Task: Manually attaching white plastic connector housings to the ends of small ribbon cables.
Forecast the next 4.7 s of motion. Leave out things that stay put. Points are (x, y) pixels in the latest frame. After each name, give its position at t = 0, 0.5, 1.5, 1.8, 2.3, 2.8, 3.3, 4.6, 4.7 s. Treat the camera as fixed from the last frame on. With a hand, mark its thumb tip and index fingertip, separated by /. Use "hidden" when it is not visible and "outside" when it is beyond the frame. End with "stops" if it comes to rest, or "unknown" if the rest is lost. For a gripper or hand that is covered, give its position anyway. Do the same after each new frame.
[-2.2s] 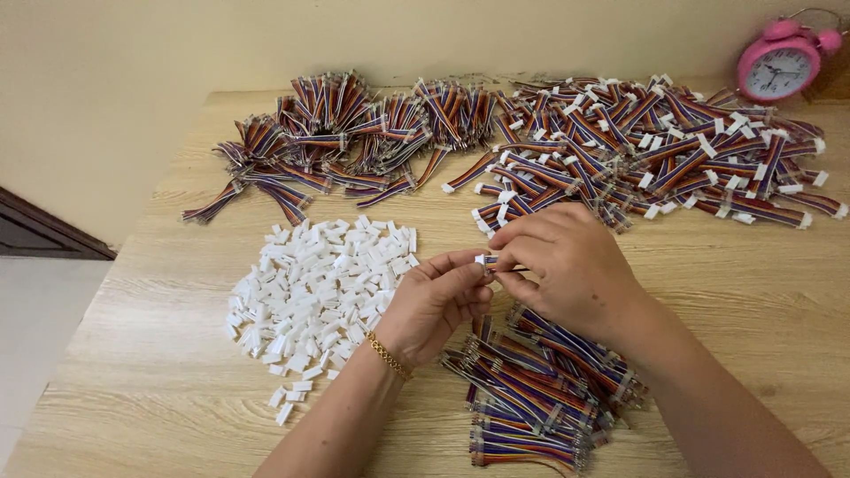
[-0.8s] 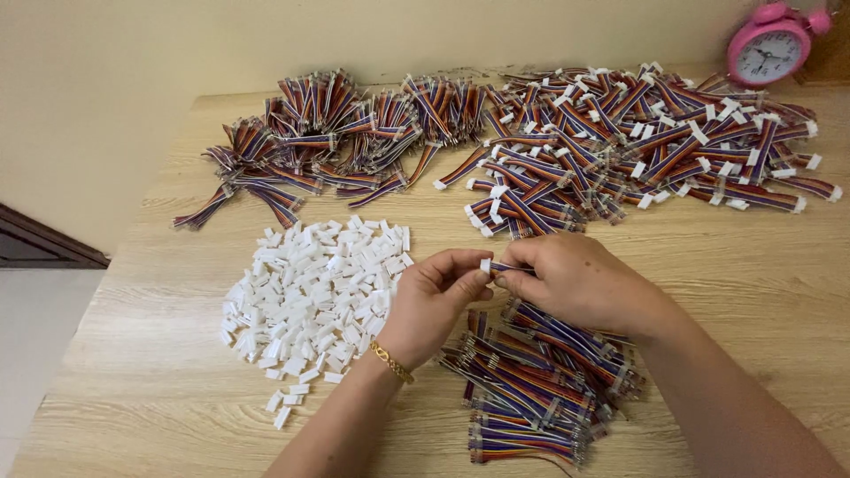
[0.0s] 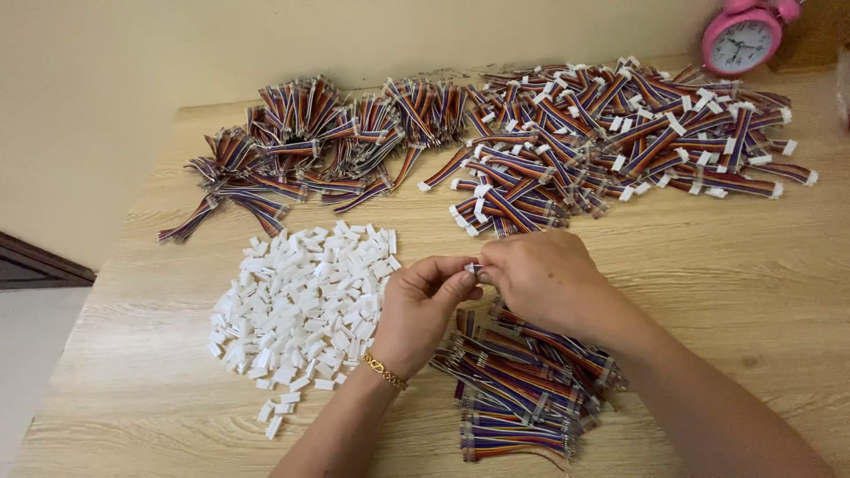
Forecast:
multicolored ribbon cable: (483, 270) (551, 191) hidden hidden hidden hidden hidden hidden hidden
white plastic connector housing: (471, 268) (538, 157) hidden hidden hidden hidden hidden hidden hidden
multicolored ribbon cable: hidden hidden (636, 250) (548, 262) (504, 280) (506, 277) (483, 289) (491, 275) (491, 268)
left hand: (469, 275)/(471, 260) (458, 265)/(454, 232) (517, 326)/(518, 305) (503, 302)/(483, 263) (494, 298)/(492, 292) (478, 301)/(488, 307) (474, 303)/(477, 314) (388, 233)/(387, 221) (382, 229)/(379, 220)
right hand: (490, 265)/(498, 285) (578, 200)/(565, 194) (687, 254)/(684, 238) (591, 261)/(588, 240) (525, 283)/(514, 253) (537, 252)/(531, 252) (493, 276)/(491, 280) (499, 277)/(500, 284) (499, 274)/(500, 282)

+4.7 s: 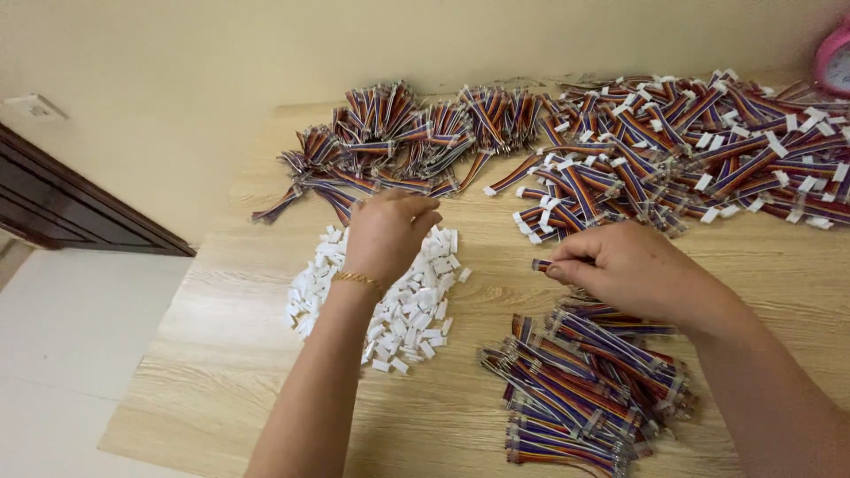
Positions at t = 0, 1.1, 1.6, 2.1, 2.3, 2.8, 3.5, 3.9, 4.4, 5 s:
left hand: (439, 219)/(436, 209) (521, 279)/(526, 261) (509, 268)/(515, 250) (512, 270)/(522, 252) stops
right hand: (553, 272)/(554, 281) (544, 275)/(539, 285) (555, 275)/(547, 283) (561, 283)/(551, 296) stops

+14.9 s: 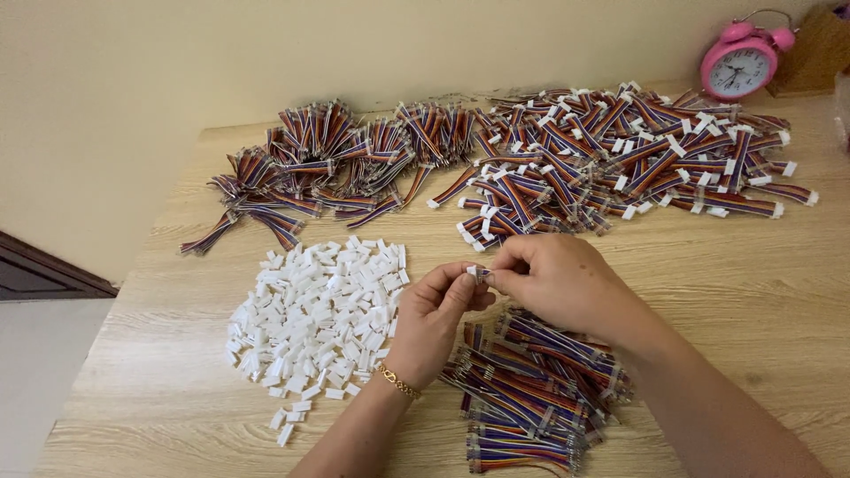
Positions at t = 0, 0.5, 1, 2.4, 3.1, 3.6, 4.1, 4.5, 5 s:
left hand: (465, 277)/(477, 268) (473, 279)/(482, 270) (472, 277)/(483, 270) (474, 281)/(485, 277) (474, 280)/(486, 275) (470, 279)/(480, 274) (481, 284)/(489, 274) stops

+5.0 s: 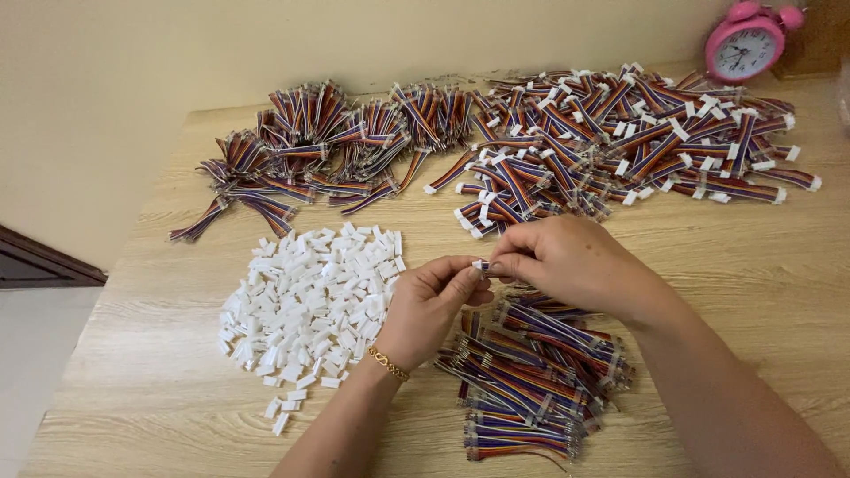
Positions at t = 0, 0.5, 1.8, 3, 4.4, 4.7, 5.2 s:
multicolored ribbon cable: hidden hidden (539, 261) (494, 264) (500, 276) (496, 266) (496, 269)
left hand: (475, 272)/(486, 265) (471, 269)/(481, 259) (468, 279)/(475, 255) (484, 273)/(495, 277) (491, 288)/(502, 286) (491, 285)/(500, 283) (481, 273)/(497, 273)
right hand: (504, 263)/(501, 274) (500, 266)/(500, 276) (577, 252)/(571, 243) (515, 250)/(484, 213) (511, 251)/(483, 211) (513, 264)/(489, 210) (517, 259)/(490, 205)

